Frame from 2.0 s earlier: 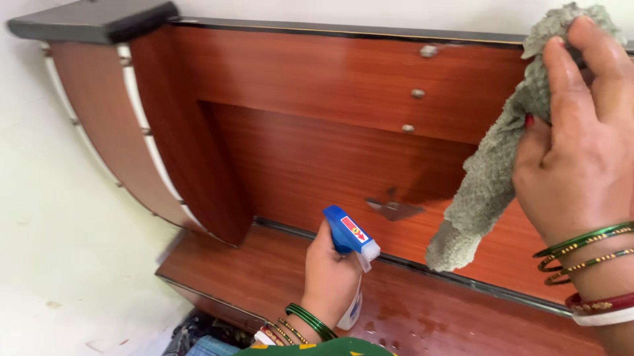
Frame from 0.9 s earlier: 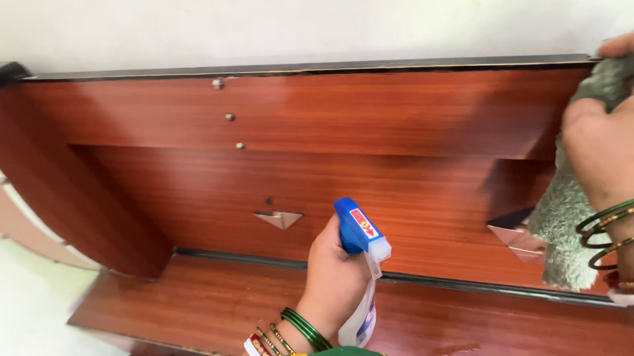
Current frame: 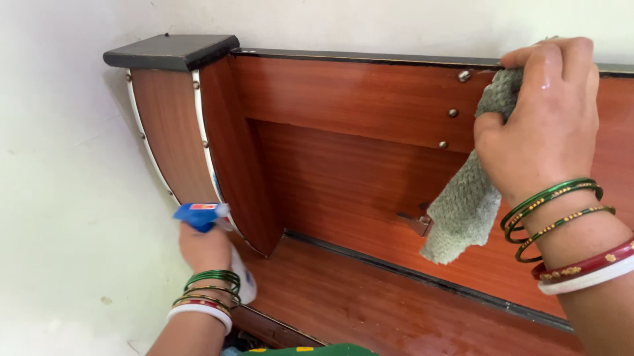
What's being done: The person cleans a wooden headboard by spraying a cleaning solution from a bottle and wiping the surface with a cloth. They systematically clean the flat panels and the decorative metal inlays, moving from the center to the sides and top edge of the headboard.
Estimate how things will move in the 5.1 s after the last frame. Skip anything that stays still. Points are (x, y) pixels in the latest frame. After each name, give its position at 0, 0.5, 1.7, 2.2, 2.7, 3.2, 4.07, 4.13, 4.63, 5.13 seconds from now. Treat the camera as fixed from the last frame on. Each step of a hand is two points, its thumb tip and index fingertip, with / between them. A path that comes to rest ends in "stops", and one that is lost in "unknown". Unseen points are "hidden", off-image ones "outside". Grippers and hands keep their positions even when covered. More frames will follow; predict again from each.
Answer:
spray bottle with blue trigger head: (224, 253) (213, 250) (225, 229) stops
grey-green cleaning cloth: (475, 173) (479, 165) (434, 190) (474, 199) (544, 220) outside outside outside outside outside
left hand: (216, 220)/(209, 212) (213, 221)/(181, 221) (420, 162)/(430, 155) (460, 174)/(450, 159) (583, 140)/(589, 120) (576, 93)/(593, 42) (512, 86)/(519, 32) (512, 86)/(518, 33) (518, 82)/(524, 36) (523, 84)/(525, 43)
right hand: (501, 114)/(514, 71) (504, 100)/(534, 55) (551, 126)/(527, 105) (514, 211)/(522, 197) (591, 192)/(592, 180) outside outside outside unknown

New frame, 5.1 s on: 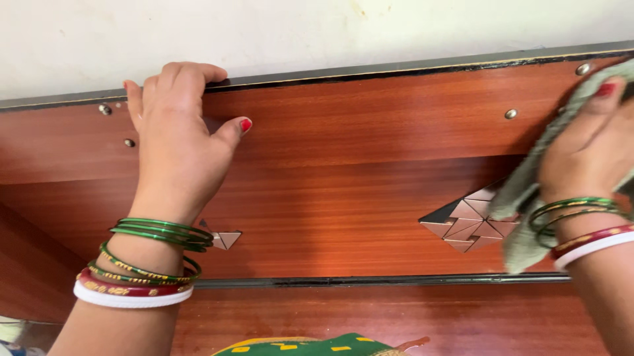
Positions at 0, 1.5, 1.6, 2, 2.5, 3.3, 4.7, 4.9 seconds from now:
grey-green cleaning cloth: (550, 163) (241, 164) (213, 165) (150, 162) (96, 151) (91, 163) (240, 115) (327, 113)
left hand: (244, 122)/(222, 82) (80, 218)/(45, 161) (54, 235)/(18, 177) outside outside outside (291, 88)/(236, 35) (383, 100)/(351, 36)
right hand: (605, 94)/(628, 84) (133, 145)/(139, 92) (103, 151)/(102, 95) (42, 148)/(17, 93) outside (46, 194)/outside (458, 104)/(466, 72) (502, 111)/(514, 77)

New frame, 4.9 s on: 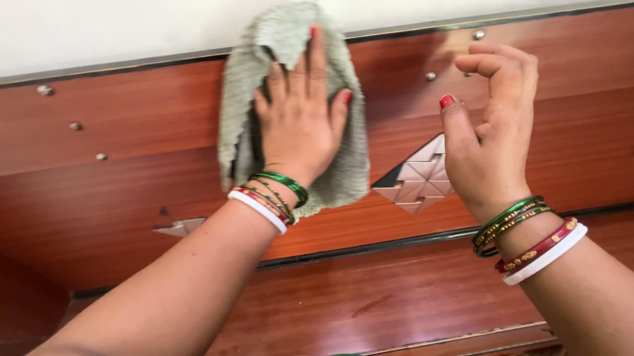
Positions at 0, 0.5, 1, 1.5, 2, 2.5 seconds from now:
grey-green cleaning cloth: (294, 111) (481, 82) (467, 111) (283, 130) (143, 165) (21, 190)
left hand: (346, 94)/(311, 35) (533, 116)/(552, 59) (488, 126)/(528, 83) (307, 147)/(294, 110) (184, 173)/(148, 102) (26, 189)/outside
right hand: (453, 97)/(461, 68) (613, 94)/(632, 61) (567, 101)/(576, 67) (375, 115)/(371, 78) (284, 149)/(272, 114) (229, 171)/(216, 140)

